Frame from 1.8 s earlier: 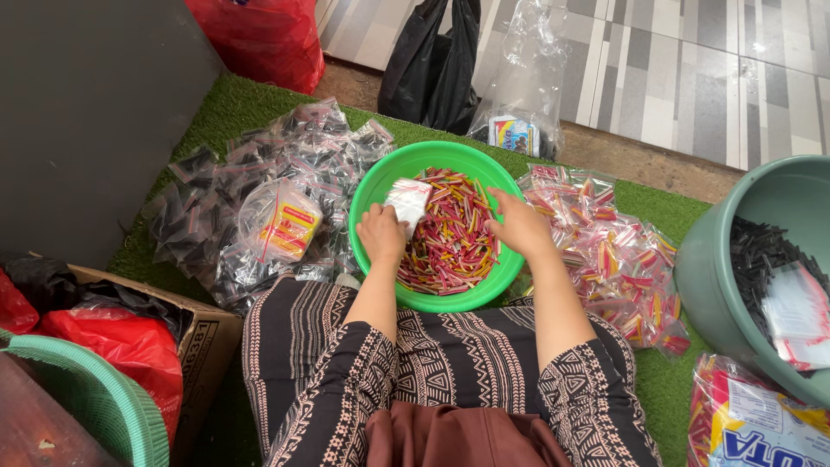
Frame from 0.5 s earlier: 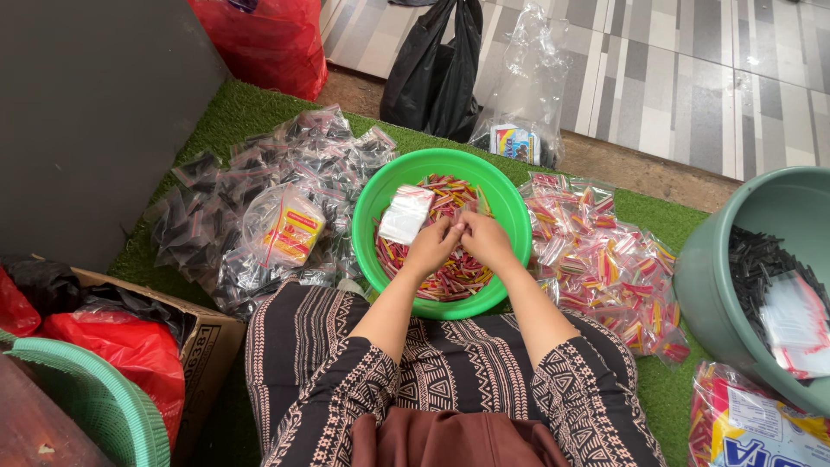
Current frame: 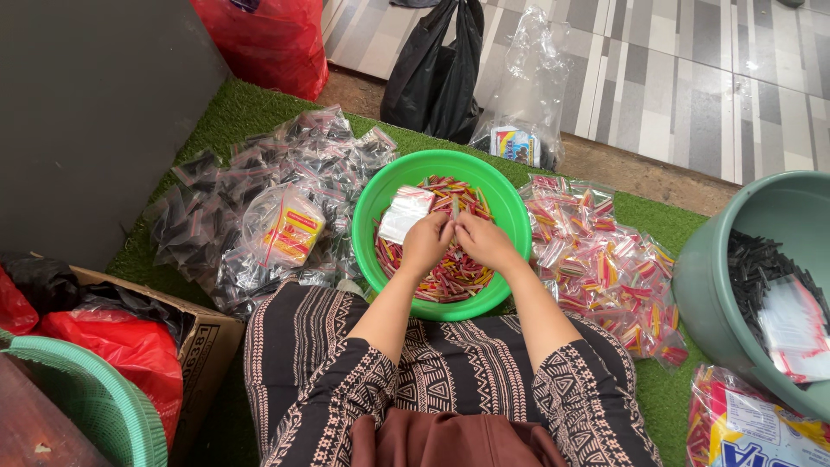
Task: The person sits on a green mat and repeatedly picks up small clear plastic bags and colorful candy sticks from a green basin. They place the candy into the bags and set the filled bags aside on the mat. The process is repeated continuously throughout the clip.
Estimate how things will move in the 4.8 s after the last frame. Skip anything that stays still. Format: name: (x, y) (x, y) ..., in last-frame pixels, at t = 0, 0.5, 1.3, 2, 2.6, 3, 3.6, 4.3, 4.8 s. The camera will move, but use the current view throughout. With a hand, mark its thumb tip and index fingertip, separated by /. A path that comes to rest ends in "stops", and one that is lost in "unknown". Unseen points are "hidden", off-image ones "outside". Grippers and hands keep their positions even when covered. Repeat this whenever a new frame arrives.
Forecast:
small clear zip bag: (454, 211) (445, 211) (437, 219) (434, 222) (438, 225) (448, 230) (443, 225) (441, 225) (439, 218)
orange and red candy sticks: hidden hidden hidden hidden (487, 212) (471, 201) hidden hidden hidden
left hand: (452, 225)/(447, 227) (448, 218)/(444, 223) (447, 223)/(436, 210) (446, 224)/(436, 212) (450, 230)/(440, 216) (465, 246)/(453, 219) (458, 232)/(447, 207) (457, 231)/(444, 210) (454, 227)/(438, 202)
right hand: (457, 228)/(461, 229) (459, 221)/(454, 219) (450, 235)/(456, 221) (472, 248)/(468, 241) (488, 217)/(491, 194) (469, 210)/(474, 202) (470, 217)/(465, 209) (485, 209)/(485, 204) (460, 240)/(458, 225)

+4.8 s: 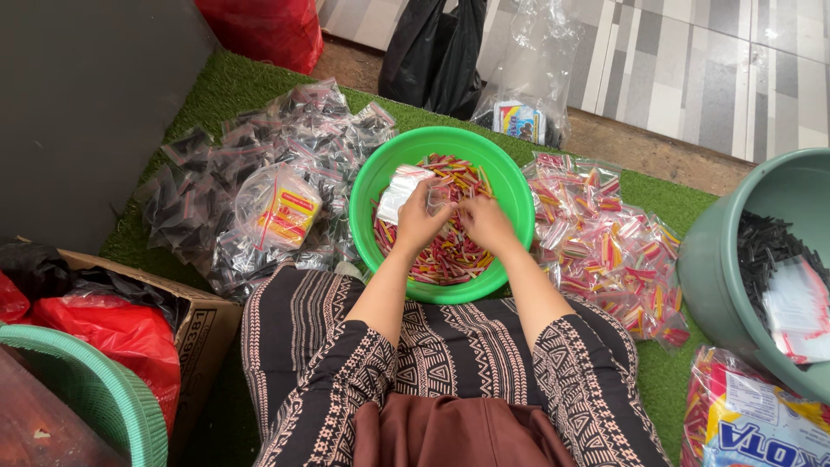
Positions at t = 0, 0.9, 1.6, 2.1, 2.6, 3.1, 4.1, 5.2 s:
left hand: (455, 206)/(439, 180) (454, 210)/(440, 186) (462, 221)/(451, 193) (450, 202)/(433, 178) stops
right hand: (461, 219)/(459, 204) (493, 189)/(492, 187) (470, 192)/(463, 182) (470, 213)/(467, 204) (480, 192)/(478, 187) (471, 200)/(470, 187) (475, 238)/(472, 238) (454, 274)/(451, 273)

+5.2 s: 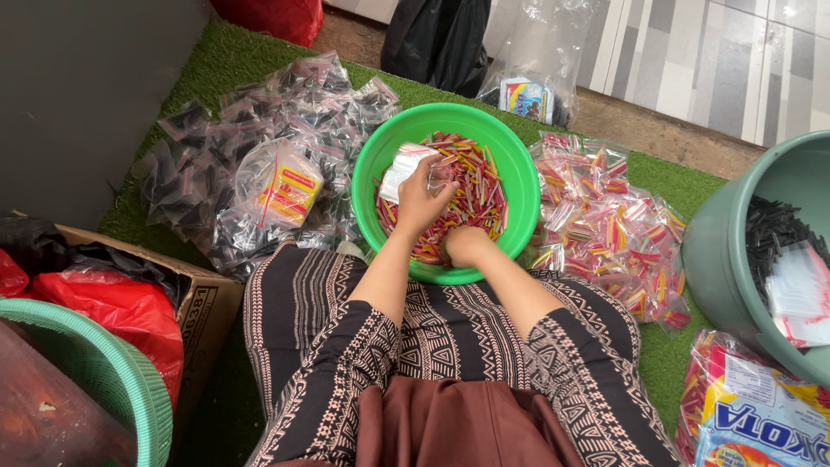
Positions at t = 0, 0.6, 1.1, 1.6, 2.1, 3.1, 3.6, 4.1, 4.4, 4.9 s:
small clear zip bag: (441, 176) (456, 188) (476, 178) (457, 186) (455, 186) hidden hidden hidden hidden hidden
left hand: (456, 185)/(439, 157) (469, 203)/(458, 168) (455, 178)/(462, 168) (450, 174)/(452, 173) (453, 176)/(453, 176) (404, 189)/(407, 178) (446, 166)/(446, 173) (444, 177)/(435, 171) (462, 189)/(458, 188) (459, 188)/(462, 192)
right hand: (455, 256)/(452, 254) (462, 185)/(463, 170) (494, 162)/(490, 165) (476, 182)/(473, 176) (467, 182)/(464, 164) (604, 170)/(629, 157) (479, 190)/(480, 179) (470, 185)/(468, 192) (467, 193)/(468, 192) (458, 195)/(464, 198)

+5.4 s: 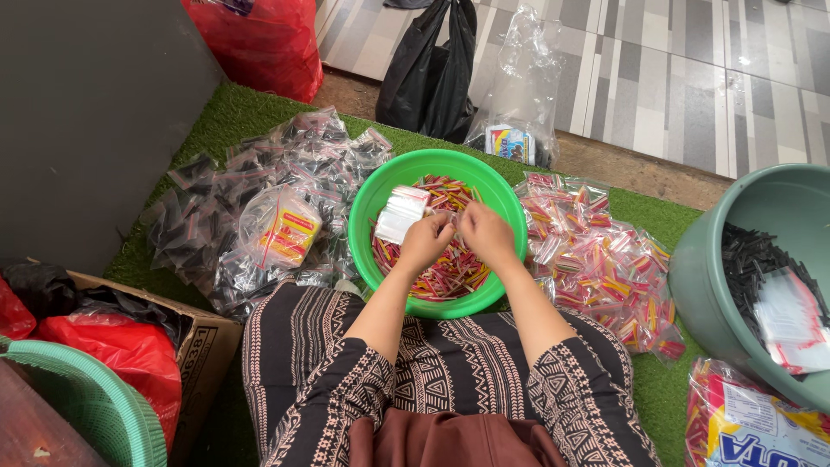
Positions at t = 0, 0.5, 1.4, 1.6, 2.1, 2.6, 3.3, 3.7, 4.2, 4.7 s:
small clear zip bag: (453, 226) (451, 219) (433, 216) (432, 216) (446, 222) (441, 220) (441, 221) (444, 226) stops
left hand: (452, 226)/(449, 228) (457, 234)/(453, 235) (446, 220)/(432, 201) (446, 220)/(432, 201) (453, 239)/(444, 208) (451, 229)/(438, 205) (452, 233)/(439, 207) (456, 242)/(445, 213) (455, 235)/(441, 207) (459, 241)/(448, 213)
right hand: (464, 214)/(467, 217) (462, 224)/(456, 217) (458, 250)/(464, 238) (467, 242)/(466, 235) (473, 219)/(467, 215) (467, 272)/(466, 262) (460, 243)/(459, 242) (463, 215)/(464, 212) (465, 272)/(464, 264) (477, 203)/(479, 194)

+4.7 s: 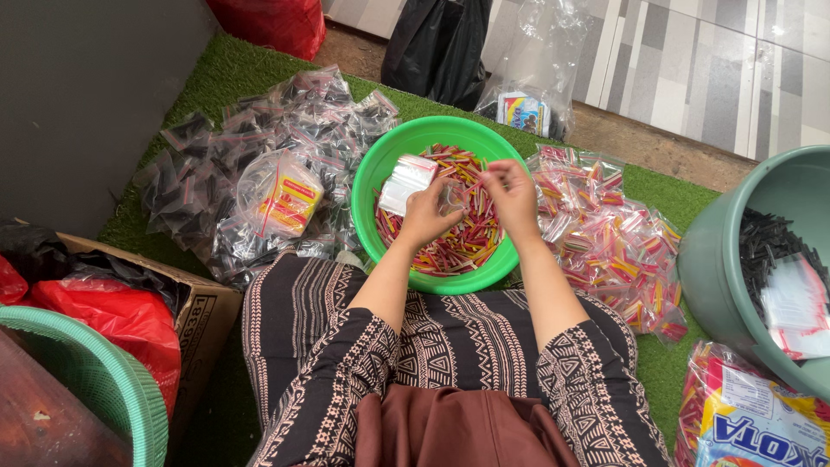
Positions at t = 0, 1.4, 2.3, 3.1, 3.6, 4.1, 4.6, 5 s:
right hand: (484, 175)/(488, 166) (480, 183)/(480, 181) (470, 219)/(471, 215) (471, 207)/(470, 199) (467, 253)/(470, 244) (470, 216)/(472, 215) (471, 209)/(475, 213) (464, 252)/(461, 243)

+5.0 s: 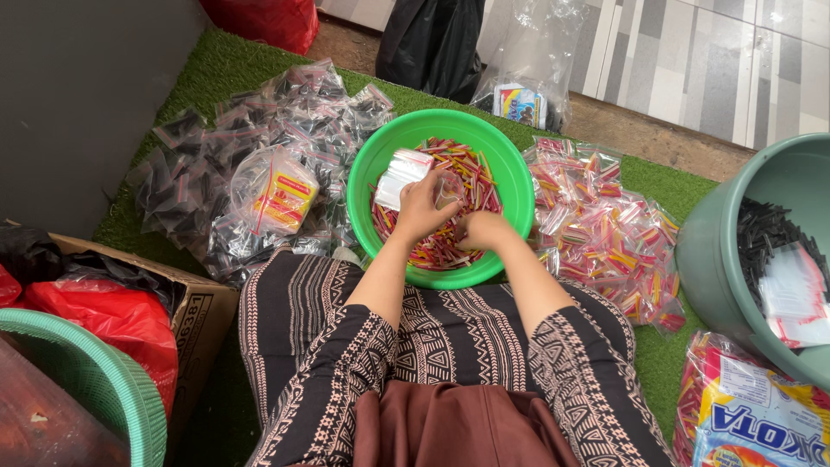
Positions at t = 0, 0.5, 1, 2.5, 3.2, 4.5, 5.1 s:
left hand: (459, 207)/(449, 176) (460, 207)/(449, 175) (459, 202)/(449, 173) (448, 177)/(452, 176) (455, 185)/(455, 185) (437, 177)/(434, 178) (420, 172)/(414, 167)
right hand: (462, 245)/(459, 237) (497, 166)/(495, 161) (469, 217)/(464, 208) (473, 186)/(470, 179) (457, 190)/(454, 173) (471, 196)/(482, 165) (471, 186)/(468, 182)

